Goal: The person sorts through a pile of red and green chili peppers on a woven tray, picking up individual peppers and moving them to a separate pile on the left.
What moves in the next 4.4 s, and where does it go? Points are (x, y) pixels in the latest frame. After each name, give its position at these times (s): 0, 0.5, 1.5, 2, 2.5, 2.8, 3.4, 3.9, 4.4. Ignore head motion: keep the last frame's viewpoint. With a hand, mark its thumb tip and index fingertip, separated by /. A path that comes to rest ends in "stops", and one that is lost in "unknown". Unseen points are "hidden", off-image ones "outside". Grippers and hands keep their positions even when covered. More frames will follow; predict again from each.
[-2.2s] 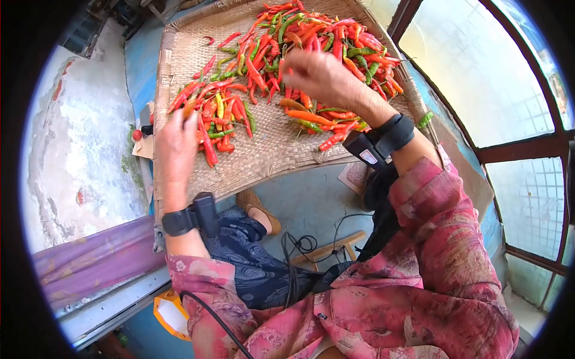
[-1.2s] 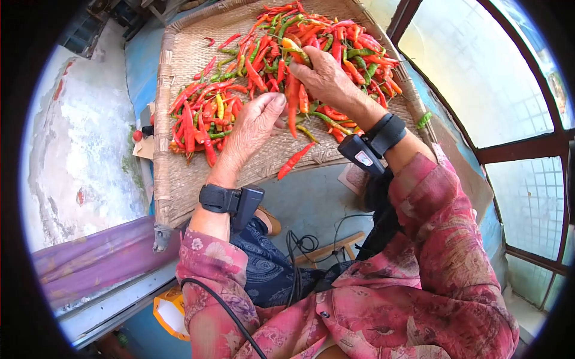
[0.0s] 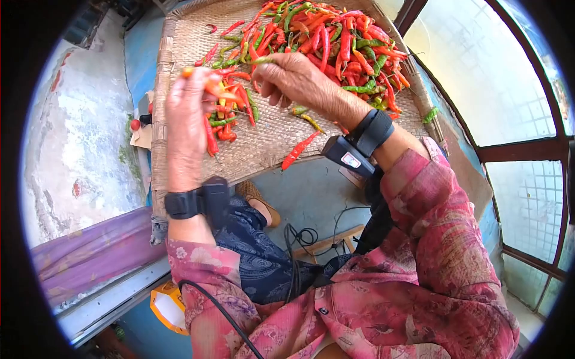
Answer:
yellow-orange chili: (212, 86) (206, 100) (193, 134) stops
long red chili: (299, 151) (299, 151) (289, 152) (247, 102) (218, 117) (202, 126) (175, 144) stops
orange-red chili: hidden hidden hidden hidden hidden (297, 65) (265, 62) (182, 97) (181, 102)
left hand: (200, 70)/(209, 70) (214, 89)/(216, 87) (167, 116)/(159, 112) (238, 71)/(240, 73) (166, 121)/(155, 114) (205, 95)/(198, 90) (257, 79)/(257, 71) (178, 107)/(173, 101) (286, 95)/(284, 97)
right hand: (259, 68)/(257, 83) (278, 50)/(266, 63) (299, 145)/(299, 138) (256, 100)/(262, 93) (306, 88)/(312, 77) (305, 83)/(302, 72) (276, 59)/(274, 52) (315, 101)/(311, 96) (262, 65)/(264, 64)

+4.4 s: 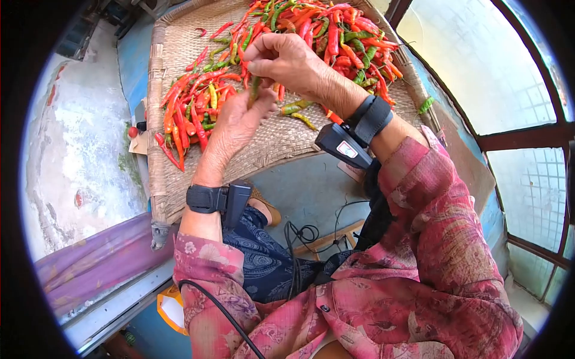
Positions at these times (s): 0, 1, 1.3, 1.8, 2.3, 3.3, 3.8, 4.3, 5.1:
small green chili: (254, 88) (189, 105) (172, 111) hidden hidden hidden hidden hidden hidden
thick olive-green chili: (292, 109) (267, 83) (241, 68) (176, 101) (187, 116) stops
thin yellow-green chili: (304, 119) (304, 119) (304, 119) (298, 123) (237, 90) hidden hidden hidden hidden
tapered orange-red chili: hidden hidden hidden hidden hidden hidden (280, 61) (220, 62) hidden
slim red chili: hidden hidden hidden hidden hidden hidden (285, 84) (276, 70) (201, 60)
blemished orange chili: hidden hidden hidden hidden hidden hidden (295, 26) (297, 23) (299, 15)
left hand: (273, 94)/(272, 96) (188, 96)/(176, 92) (254, 82)/(252, 78) (175, 117)/(169, 112) (254, 96)/(252, 99) (193, 103)/(188, 102) (270, 81)/(265, 74) (222, 78)/(216, 85) (206, 81)/(198, 81)
right hand: (246, 66)/(248, 65) (272, 91)/(273, 81) (248, 74)/(253, 81) (311, 117)/(309, 114) (256, 101)/(261, 98) (280, 88)/(274, 82) (280, 59)/(280, 57) (283, 49)/(283, 48) (285, 18)/(271, 31)

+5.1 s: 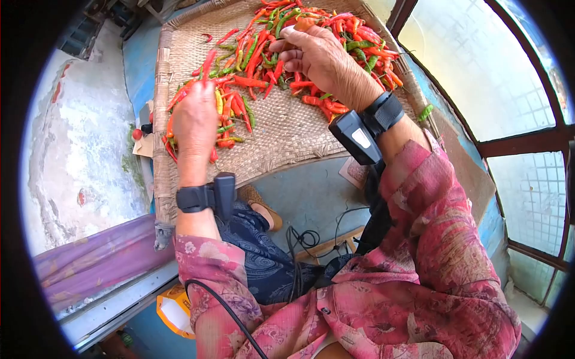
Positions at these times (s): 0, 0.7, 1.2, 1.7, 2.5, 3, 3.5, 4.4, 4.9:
blemished orange chili: (304, 25) (189, 76) hidden hidden hidden hidden hidden hidden hidden
handful of chilies: hidden hidden hidden (271, 90) (342, 49) (312, 56) (305, 60) (322, 38) (345, 28)
small orange-red chili: hidden hidden hidden hidden hidden hidden hidden (293, 80) (194, 83)
left hand: (213, 87)/(205, 87) (192, 95)/(185, 94) (186, 97)/(178, 92) (215, 97)/(207, 96) (279, 82)/(280, 83) (299, 71)/(288, 55) (292, 71)/(292, 67) (298, 86)/(290, 78) (200, 76)/(188, 67)
right hand: (290, 27)/(277, 40) (258, 79)/(260, 55) (253, 77)/(241, 63) (275, 81)/(269, 78) (313, 55)/(321, 43) (306, 71)/(300, 51) (298, 83)/(304, 72) (306, 61)/(302, 58) (324, 30)/(321, 43)

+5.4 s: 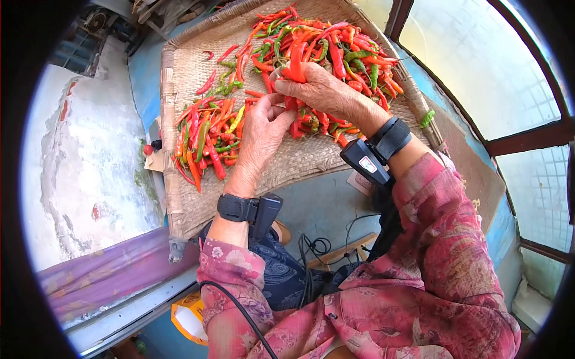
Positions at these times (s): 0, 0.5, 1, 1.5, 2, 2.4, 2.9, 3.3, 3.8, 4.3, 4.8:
handful of chilies: (296, 67) (307, 61) (296, 70) (296, 71) (294, 69) (315, 61) (308, 75) (291, 99) hidden hidden hidden
red chili: (291, 103) (187, 104) hidden hidden hidden hidden hidden hidden hidden hidden hidden
red chili: hidden hidden (291, 107) (199, 85) hidden hidden hidden hidden hidden hidden hidden
green chili: hidden hidden hidden (300, 109) (284, 97) (187, 105) hidden hidden hidden hidden hidden
broad red chili: hidden hidden hidden hidden hidden (317, 42) (233, 73) (192, 111) hidden hidden hidden
red chili: hidden hidden hidden hidden hidden hidden hidden (297, 115) (234, 85) (175, 116) hidden
left hand: (293, 107)/(288, 98) (192, 99)/(195, 99) (297, 113)/(290, 112) (188, 106)/(183, 106) (288, 105)/(292, 100) (200, 102)/(203, 99) (248, 93)/(250, 99) (201, 97)/(195, 96) (252, 95)/(257, 97) (197, 95)/(201, 89) (255, 95)/(267, 107)
right hand: (275, 81)/(279, 89) (285, 71)/(293, 86) (267, 87)/(283, 91) (285, 80)/(282, 81) (277, 70)/(270, 78) (305, 42)/(289, 58) (299, 44)/(289, 60) (268, 78)/(270, 95) (256, 78)/(247, 91) (263, 115)/(262, 106) (259, 112)/(266, 94)

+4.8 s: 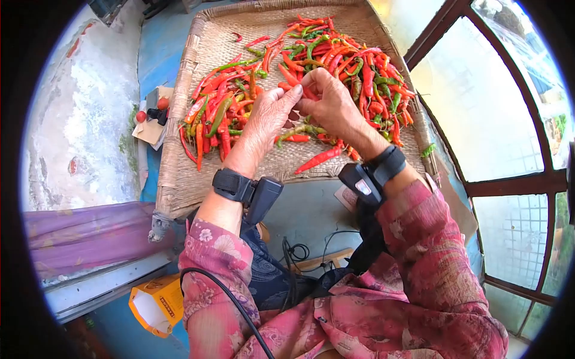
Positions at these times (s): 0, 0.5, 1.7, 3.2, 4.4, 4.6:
pointed red chili: (289, 77) (329, 61) hidden hidden hidden hidden
curved green chili: hidden hidden hidden (302, 77) (227, 63) (231, 68)
thick red chili: hidden hidden hidden (317, 75) (313, 103) (304, 99)
left hand: (299, 86)/(302, 102) (225, 65)/(234, 69) (255, 75)/(258, 74) (306, 97)/(307, 102) (232, 68)/(226, 65) (272, 79)/(266, 79)
right hand: (295, 104)/(306, 90) (342, 74)/(338, 69) (287, 129)/(279, 117) (298, 91)/(298, 95) (308, 85)/(303, 88) (297, 85)/(295, 83)

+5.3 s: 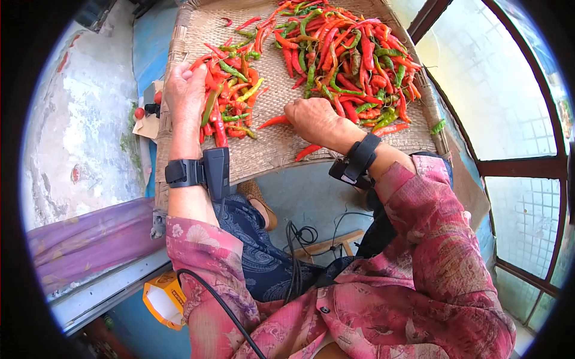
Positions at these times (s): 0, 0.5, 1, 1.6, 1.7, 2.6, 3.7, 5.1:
curved orange-red chili: (276, 120) (290, 84) (207, 66) hidden hidden hidden hidden hidden
long red chili: (308, 152) (308, 152) (312, 147) (285, 44) (241, 39) hidden hidden hidden
left hand: (203, 67)/(194, 65) (287, 88)/(285, 88) (209, 66)/(202, 63) (284, 69)/(283, 79) (246, 61)/(242, 68) (321, 85)/(322, 94) (290, 73)/(284, 81) (315, 86)/(317, 91)
right hand: (297, 122)/(300, 118) (300, 84)/(303, 77) (325, 140)/(324, 135) (306, 69)/(309, 74) (316, 86)/(322, 82) (313, 73)/(312, 58) (305, 71)/(307, 75) (302, 70)/(316, 75)

